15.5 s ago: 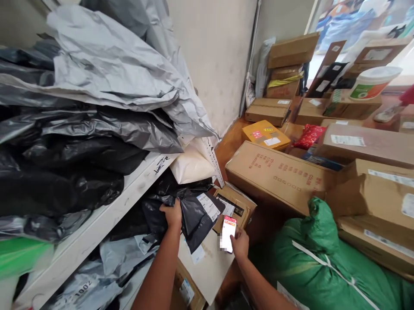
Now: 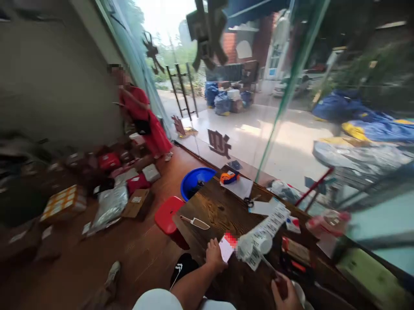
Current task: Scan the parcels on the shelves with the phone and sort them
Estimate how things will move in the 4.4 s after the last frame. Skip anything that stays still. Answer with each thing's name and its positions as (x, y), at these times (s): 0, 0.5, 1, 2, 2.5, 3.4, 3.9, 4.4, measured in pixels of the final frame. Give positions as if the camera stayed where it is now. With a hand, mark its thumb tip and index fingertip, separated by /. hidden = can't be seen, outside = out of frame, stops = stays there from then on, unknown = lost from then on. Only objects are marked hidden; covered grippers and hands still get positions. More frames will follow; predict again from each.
smartphone: (226, 248) (188, 229) (93, 213) (54, 199) (33, 193) (15, 195) stops
left hand: (226, 270)/(217, 239) (172, 246)/(178, 223) (62, 219)/(81, 209) (31, 205)/(38, 198) (11, 195)/(16, 191) outside outside outside
right hand: (271, 275)/(273, 273) (176, 221)/(168, 223) (89, 192)/(72, 206) (40, 193)/(40, 190) (18, 189)/(17, 184) outside outside outside

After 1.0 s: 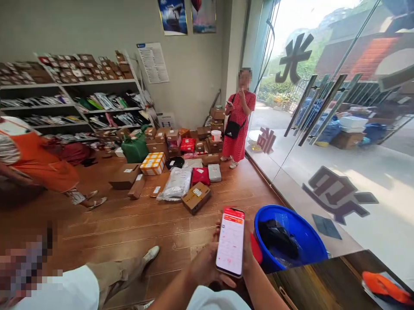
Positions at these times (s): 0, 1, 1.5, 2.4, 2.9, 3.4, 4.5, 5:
smartphone: (231, 242) (176, 171) (164, 155) (154, 150) (153, 151) (154, 152) (152, 149) (149, 152)
left hand: (217, 242)/(231, 237) (172, 179)/(171, 171) (161, 160)/(160, 156) (149, 154)/(151, 151) (150, 155)/(150, 151) (150, 157)/(151, 152) (149, 154)/(151, 151) (146, 156)/(146, 155)
right hand: (246, 221)/(222, 225) (178, 171)/(176, 167) (165, 157)/(164, 152) (154, 153)/(154, 148) (151, 152)/(153, 147) (156, 144)/(154, 149) (155, 150)/(152, 146) (149, 144)/(149, 144)

